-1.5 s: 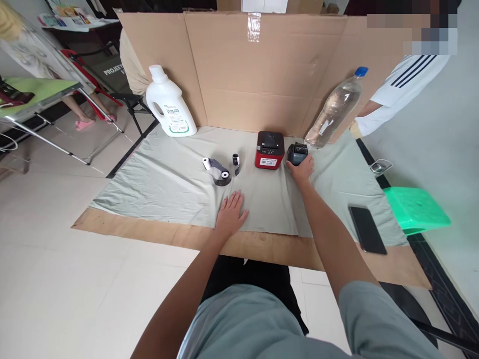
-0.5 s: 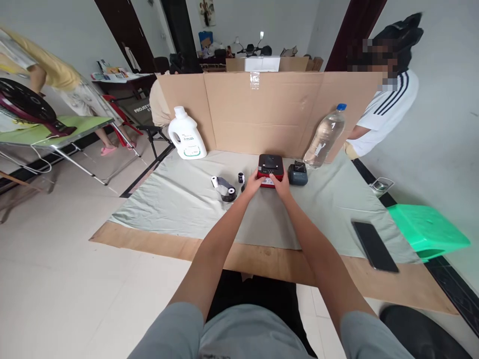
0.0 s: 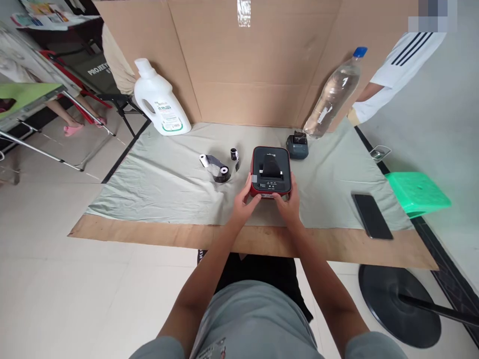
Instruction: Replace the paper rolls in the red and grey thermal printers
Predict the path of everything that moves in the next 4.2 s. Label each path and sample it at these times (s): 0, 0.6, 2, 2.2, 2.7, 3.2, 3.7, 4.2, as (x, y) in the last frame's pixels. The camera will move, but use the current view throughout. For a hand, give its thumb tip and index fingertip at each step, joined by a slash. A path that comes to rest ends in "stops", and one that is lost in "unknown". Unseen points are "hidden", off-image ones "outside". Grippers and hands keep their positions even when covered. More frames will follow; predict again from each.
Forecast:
left hand: (260, 193)/(252, 173) (256, 197)/(251, 180) (256, 197)/(256, 183) (256, 198)/(256, 184) (254, 195)/(256, 183) (254, 184)/(257, 172) (254, 189)/(255, 175) (250, 183)/(248, 172)
right hand: (272, 191)/(290, 170) (269, 196)/(287, 175) (282, 192)/(282, 178) (282, 191)/(282, 178) (286, 185)/(282, 182) (285, 185)/(281, 172) stops

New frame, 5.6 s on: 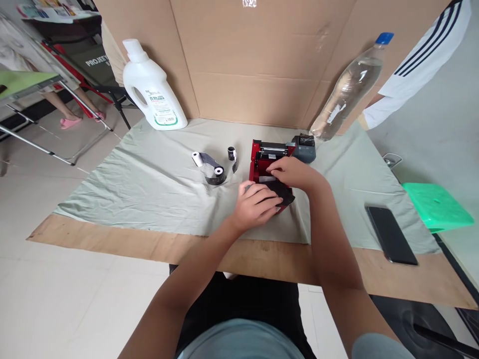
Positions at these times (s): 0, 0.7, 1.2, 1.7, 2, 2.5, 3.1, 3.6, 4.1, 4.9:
red thermal printer: (269, 176) (270, 187) stops
black paper roll: (267, 178) (265, 174) (249, 165) (255, 168) (252, 167) (247, 168) (222, 140) (217, 151) stops
black paper roll with white print: (219, 176) (219, 176) (219, 176) (219, 176) (219, 176) (219, 176) (219, 176) (219, 176) (215, 170) (211, 155)
left hand: (274, 203)/(281, 202) (239, 182)/(253, 171) (246, 174)/(243, 160) (249, 177)/(247, 164) (248, 176)/(245, 165) (244, 174)/(242, 164) (244, 175)/(237, 190) (250, 180)/(244, 191) (249, 176)/(244, 189) (247, 177)/(240, 190)
right hand: (270, 175)/(267, 181) (266, 176)/(263, 177) (250, 171)/(246, 167) (254, 174)/(246, 166) (255, 170)/(250, 164) (250, 169)/(245, 163) (219, 145)/(216, 137) (213, 154)/(212, 149) (216, 173)/(215, 173) (215, 160)/(223, 163)

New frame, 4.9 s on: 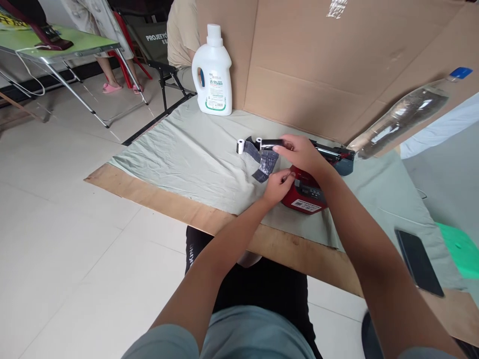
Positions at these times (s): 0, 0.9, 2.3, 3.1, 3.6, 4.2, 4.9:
red thermal printer: (308, 186) (308, 186) (313, 186) (308, 185) (307, 185) (307, 185) (310, 152)
black paper roll with white print: (272, 145) (329, 180) (318, 182) hidden hidden hidden hidden
left hand: (296, 173)/(284, 184) (321, 181)/(322, 171) (308, 185)/(315, 181) (307, 177)/(304, 178) (298, 172)/(303, 160) (295, 178)/(297, 162) (306, 141)/(309, 133)
right hand: (274, 150)/(278, 154) (329, 186)/(327, 176) (343, 165)/(335, 167) (330, 185)/(332, 170) (329, 185)/(331, 169) (330, 189)/(332, 175) unknown

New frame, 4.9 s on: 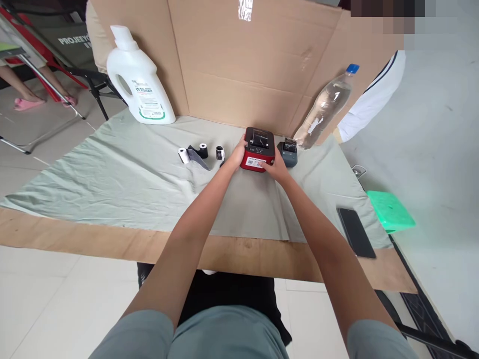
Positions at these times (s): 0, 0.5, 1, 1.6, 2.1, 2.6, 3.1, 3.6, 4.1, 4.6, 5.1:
grey thermal printer: (288, 153) (287, 151) (284, 181) (264, 198) (264, 198) (264, 199) (264, 200) (265, 195) (263, 194) (261, 198) (261, 198)
small black paper roll: hidden hidden hidden hidden hidden hidden hidden (265, 189) (264, 189) (237, 172) (231, 171)
left hand: (248, 140)/(251, 132) (251, 168)/(242, 152) (248, 179)/(250, 164) (245, 203)/(254, 193) (246, 204)/(253, 194) (247, 198)/(258, 185) (252, 209)/(267, 208) (252, 209)/(265, 208) (252, 202)/(262, 201) (230, 176)/(233, 172) (231, 177)/(231, 168)

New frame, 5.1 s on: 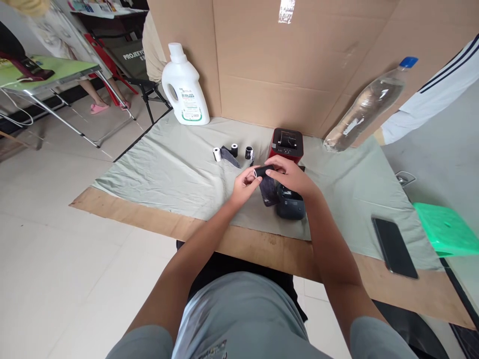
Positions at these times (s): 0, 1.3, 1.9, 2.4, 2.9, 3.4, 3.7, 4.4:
black paper roll: (234, 151) (234, 151) (234, 151) (234, 151) (234, 151) (234, 151) (234, 148) (281, 166)
small black paper roll: (263, 172) (262, 170) (259, 171) (258, 173) (227, 166) (219, 174) stops
left hand: (262, 178)/(262, 169) (265, 177)/(258, 172) (265, 183)/(258, 159) (261, 181)/(262, 164) (198, 161)/(194, 155) (197, 161)/(194, 155) (195, 159)/(192, 155) (186, 151)/(186, 148)
right hand: (268, 173)/(266, 168) (263, 169)/(263, 161) (263, 174)/(261, 169) (257, 175)/(258, 169) (227, 172)/(225, 159) (230, 150)/(230, 141) (232, 149)/(232, 146) (286, 170)/(287, 161)

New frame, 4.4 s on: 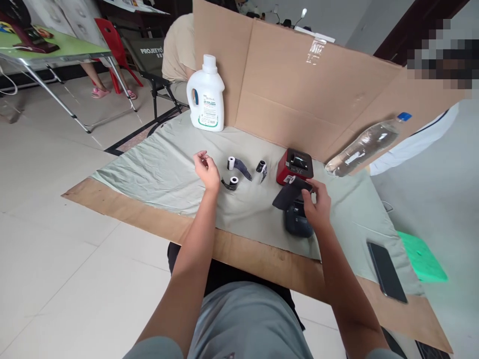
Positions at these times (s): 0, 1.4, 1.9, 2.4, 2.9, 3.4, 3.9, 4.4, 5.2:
black paper roll: (301, 185) (298, 208) (302, 211) hidden hidden hidden hidden hidden hidden
left hand: (206, 156)/(206, 153) (296, 227)/(307, 226) (296, 224)/(299, 226) (295, 219)/(303, 218) (301, 214)/(305, 206) (299, 208)/(296, 196) (293, 211)/(296, 197) (295, 218)/(299, 203) (300, 213)/(298, 209)
right hand: (305, 190)/(306, 182) (302, 208)/(301, 203) (314, 197)/(308, 190) (311, 210)/(311, 195) (311, 211)/(311, 195) (311, 211)/(308, 196) (309, 213)/(305, 198) (308, 212)/(307, 201) (313, 206)/(308, 201)

